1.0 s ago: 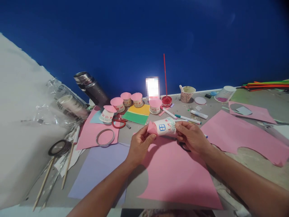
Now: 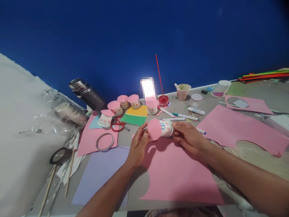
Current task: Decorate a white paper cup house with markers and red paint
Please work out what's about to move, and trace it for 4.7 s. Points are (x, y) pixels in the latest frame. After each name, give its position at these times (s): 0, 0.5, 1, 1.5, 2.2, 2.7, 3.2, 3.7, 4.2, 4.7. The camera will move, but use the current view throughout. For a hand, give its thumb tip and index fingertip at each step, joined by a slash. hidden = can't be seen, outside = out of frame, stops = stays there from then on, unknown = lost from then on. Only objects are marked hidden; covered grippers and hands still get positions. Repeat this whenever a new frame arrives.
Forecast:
white decorated paper cup house: (166, 128) (164, 136) (162, 141) (156, 142) (155, 148) stops
pink paper cone roof: (154, 129) (153, 129) (151, 132) (154, 134) (152, 134) (147, 132) (152, 136) stops
left hand: (147, 131)/(149, 122) (164, 147)/(156, 127) (160, 144)/(152, 125) (158, 144)/(153, 129) (148, 138)/(143, 141) (144, 134)/(137, 139) (149, 138)/(140, 143) (155, 150)/(150, 126) (154, 143)/(151, 130) (153, 142)/(150, 130)
right hand: (169, 124)/(175, 130) (166, 131)/(170, 134) (163, 134)/(169, 138) (169, 129)/(167, 128) (161, 133)/(160, 134) (151, 128)/(160, 132) (155, 131)/(163, 133) (154, 135)/(163, 136) (153, 132)/(163, 135) (152, 131)/(162, 134)

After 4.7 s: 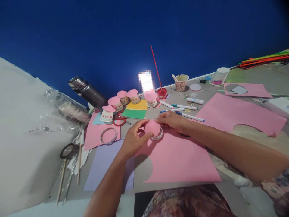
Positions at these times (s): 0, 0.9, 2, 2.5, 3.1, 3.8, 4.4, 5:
pink paper cone roof: (152, 128) (143, 128) (147, 134) (142, 125) (151, 121) (158, 123) (161, 123) (161, 122)
white glue stick: (195, 100) (195, 100) (195, 100) (193, 99) (163, 122) (168, 122) stops
left hand: (153, 132)/(150, 121) (143, 127)/(148, 123) (148, 126)/(152, 132) (143, 122)/(143, 115) (157, 128)/(157, 121) (166, 129)/(162, 113) (160, 123)/(155, 112) (157, 122)/(154, 114)
right hand: (151, 121)/(161, 124) (152, 128)/(155, 130) (156, 120)/(163, 128) (198, 101)/(198, 101) (167, 124)/(167, 124) (170, 125)/(170, 123) (170, 123)/(171, 124) (170, 124)/(168, 122)

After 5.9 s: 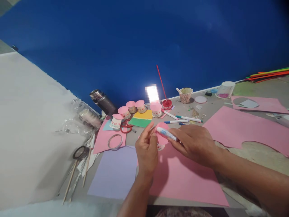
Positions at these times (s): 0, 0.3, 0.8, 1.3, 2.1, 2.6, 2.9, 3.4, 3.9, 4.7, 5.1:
pink paper cone roof: (162, 133) (164, 132) (165, 129) (158, 146) (159, 146) (133, 136) (154, 134) (157, 134) (157, 134) (154, 136) (153, 135)
white glue stick: (167, 134) (171, 129) (173, 125) (164, 142) (167, 139) (170, 125) (172, 122) (175, 120) stops
left hand: (155, 132)/(152, 123) (154, 134)/(151, 124) (128, 136)/(123, 126) (140, 129)/(155, 126) (153, 141)/(159, 128) (135, 135)/(133, 125) (157, 137)/(156, 123) (159, 139)/(161, 130) (159, 138)/(160, 129) (154, 138)/(151, 124) (158, 135)/(150, 121)
right hand: (168, 136)/(168, 132) (169, 130)/(178, 136) (176, 127)/(174, 129) (167, 143)/(164, 142) (170, 139)/(167, 142) (174, 124)/(180, 132) (175, 121)/(184, 130) (175, 120)/(183, 127) (176, 119)/(183, 128) (177, 118)/(183, 125) (176, 118)/(181, 123)

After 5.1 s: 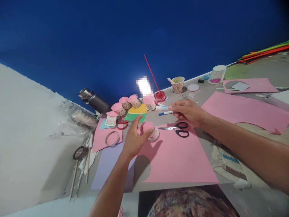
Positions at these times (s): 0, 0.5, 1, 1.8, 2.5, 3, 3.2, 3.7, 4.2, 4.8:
white glue stick: (164, 108) (164, 108) (164, 109) (164, 108) (164, 108) (177, 90) (197, 71) (197, 74) (203, 76) (204, 89)
left hand: (151, 127)/(143, 115) (151, 128)/(149, 122) (151, 128)/(151, 121) (149, 130)/(151, 121) (151, 133)/(152, 123) (151, 132)/(153, 122) (152, 131)/(154, 124) (145, 125)/(146, 118) (134, 122)/(136, 120) (133, 120)/(135, 120)
right hand: (166, 109)/(172, 113) (165, 108)/(173, 114) (166, 108)/(174, 114) (166, 108)/(172, 113) (166, 108)/(174, 112) (181, 91)/(178, 89) (197, 71)/(201, 76) (198, 74)/(197, 75) (198, 79)/(200, 76) (196, 94)/(202, 93)

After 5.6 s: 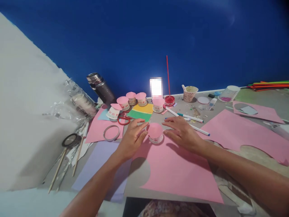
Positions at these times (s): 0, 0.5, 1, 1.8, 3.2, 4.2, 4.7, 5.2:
left hand: (148, 131)/(150, 124) (151, 135)/(152, 127) (150, 136)/(151, 126) (148, 133)/(151, 125) (151, 136)/(151, 122) (151, 134)/(152, 123) (145, 133)/(145, 120) (148, 131)/(147, 119)
right hand: (164, 131)/(160, 126) (156, 134)/(157, 128) (158, 133)/(157, 124) (158, 133)/(157, 120) (158, 134)/(157, 120) (161, 123)/(158, 117) (158, 130)/(158, 118) (158, 132)/(158, 119)

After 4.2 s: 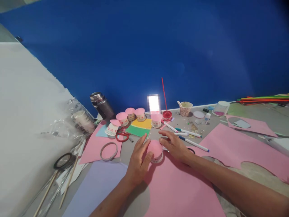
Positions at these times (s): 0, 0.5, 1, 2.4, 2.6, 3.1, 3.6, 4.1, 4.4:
left hand: (150, 152)/(151, 140) (145, 150)/(144, 136) (148, 148)/(146, 135) (150, 153)/(150, 138) (152, 153)/(152, 139) (156, 153)/(149, 140) (149, 151)/(148, 143) (159, 158)/(145, 132) (157, 153)/(144, 132)
right hand: (160, 139)/(158, 133) (157, 147)/(157, 134) (157, 149)/(157, 134) (155, 158)/(152, 139) (156, 155)/(154, 139) (157, 147)/(156, 135) (156, 150)/(155, 140) (164, 137)/(162, 136) (166, 136)/(164, 136)

